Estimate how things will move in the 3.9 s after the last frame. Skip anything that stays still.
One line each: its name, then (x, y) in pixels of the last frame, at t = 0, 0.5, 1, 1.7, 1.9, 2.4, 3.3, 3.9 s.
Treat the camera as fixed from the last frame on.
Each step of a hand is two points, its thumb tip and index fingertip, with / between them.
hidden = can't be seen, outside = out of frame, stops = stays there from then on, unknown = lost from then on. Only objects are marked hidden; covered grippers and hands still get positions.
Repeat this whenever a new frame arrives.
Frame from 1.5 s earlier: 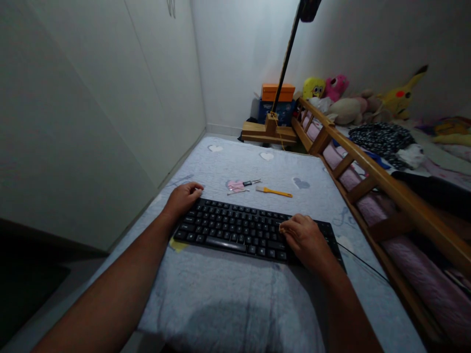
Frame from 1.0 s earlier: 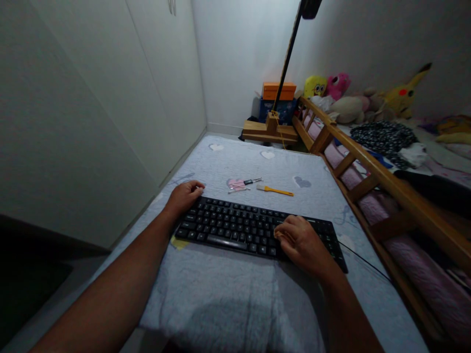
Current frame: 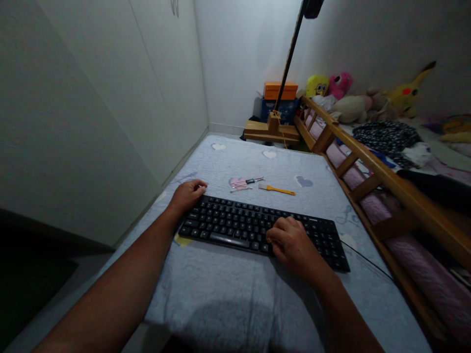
small orange cleaning cloth: (269, 239) (286, 244) (294, 246) (254, 246) (251, 248) (270, 252) (290, 256) (282, 248)
right hand: (273, 239)/(268, 243) (291, 243)/(285, 247) (298, 246)/(290, 248) (255, 246)/(252, 249) (252, 247)/(250, 252) (276, 251)/(269, 254) (298, 256)/(288, 260) (286, 247)/(282, 255)

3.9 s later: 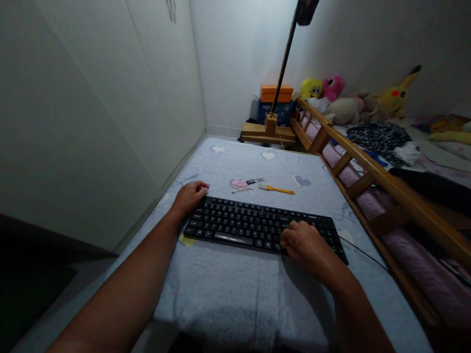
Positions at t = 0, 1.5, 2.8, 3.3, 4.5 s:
small orange cleaning cloth: (284, 243) (256, 232) (248, 221) (258, 221) (244, 216)
left hand: (208, 190)/(209, 191) (261, 237)/(261, 228) (243, 223)/(248, 223) (255, 219)/(260, 223) (240, 215)/(244, 218)
right hand: (288, 242)/(285, 250) (261, 228)/(262, 227) (285, 222)/(283, 223) (330, 214)/(328, 215) (328, 215)/(327, 216)

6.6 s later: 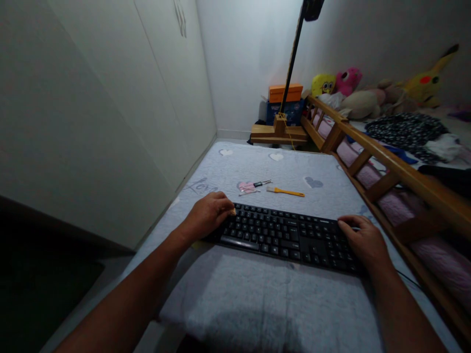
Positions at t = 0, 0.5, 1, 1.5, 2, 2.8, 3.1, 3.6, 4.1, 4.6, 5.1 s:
small orange cleaning cloth: (233, 212) (253, 215) (229, 211) (216, 210) (215, 208) (207, 206) (225, 205) (267, 211) (258, 210) (262, 209) (242, 206)
left hand: (231, 211)/(233, 214) (251, 214)/(253, 217) (226, 211)/(229, 214) (213, 209)/(216, 213) (212, 206)/(215, 210) (204, 207)/(206, 210) (222, 204)/(225, 207) (263, 208)/(266, 211) (256, 207)/(257, 212) (259, 208)/(261, 212) (239, 206)/(242, 210)

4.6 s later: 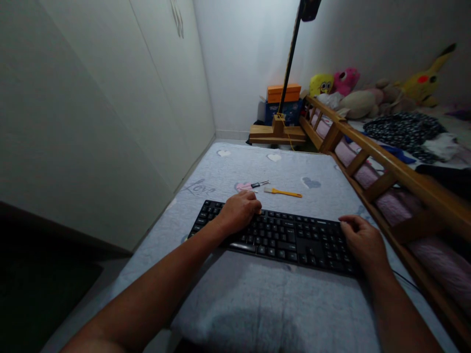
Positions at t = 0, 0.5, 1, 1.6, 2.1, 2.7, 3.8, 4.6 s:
small orange cleaning cloth: (259, 211) (239, 208) (227, 205) (212, 204) (204, 203) (207, 202) (217, 206) (228, 207)
left hand: (256, 209)/(258, 214) (237, 207)/(239, 211) (224, 204)/(226, 208) (208, 204)/(212, 207) (200, 202)/(204, 206) (204, 202)/(206, 204) (214, 206)/(217, 209) (222, 207)/(228, 210)

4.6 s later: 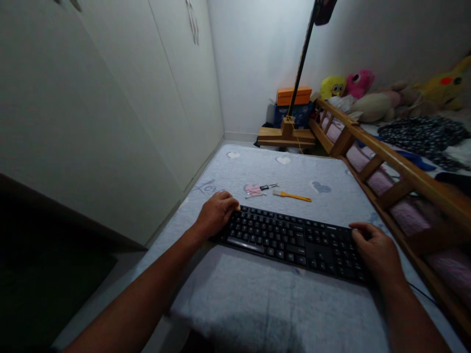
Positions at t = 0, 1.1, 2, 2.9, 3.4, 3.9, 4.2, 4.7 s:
small orange cleaning cloth: (238, 208) (208, 207) (251, 216) (214, 209) (227, 211) (262, 225) (256, 224) (265, 227)
left hand: (232, 208)/(238, 210) (204, 206)/(208, 209) (247, 216)/(251, 220) (210, 210)/(215, 212) (221, 211)/(227, 213) (259, 224)/(262, 228) (252, 222)/(256, 226) (262, 225)/(265, 229)

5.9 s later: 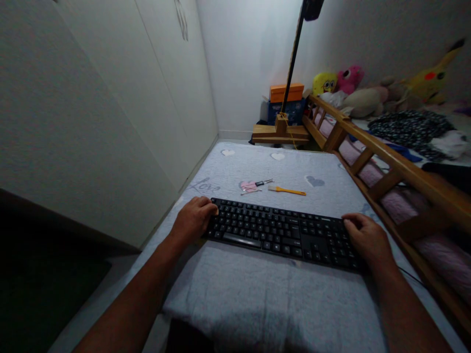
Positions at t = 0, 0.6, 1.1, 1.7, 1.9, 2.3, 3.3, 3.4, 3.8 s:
small orange cleaning cloth: (216, 213) (203, 209) (205, 209) (265, 228) (262, 228) (243, 223) (244, 225) (240, 225) (225, 220)
left hand: (212, 212)/(216, 215) (197, 210)/(204, 210) (199, 211)/(206, 211) (264, 227)/(265, 231) (261, 228)/(262, 231) (240, 223)/(244, 227) (242, 225)/(245, 229) (237, 223)/(241, 227) (221, 219)/(225, 223)

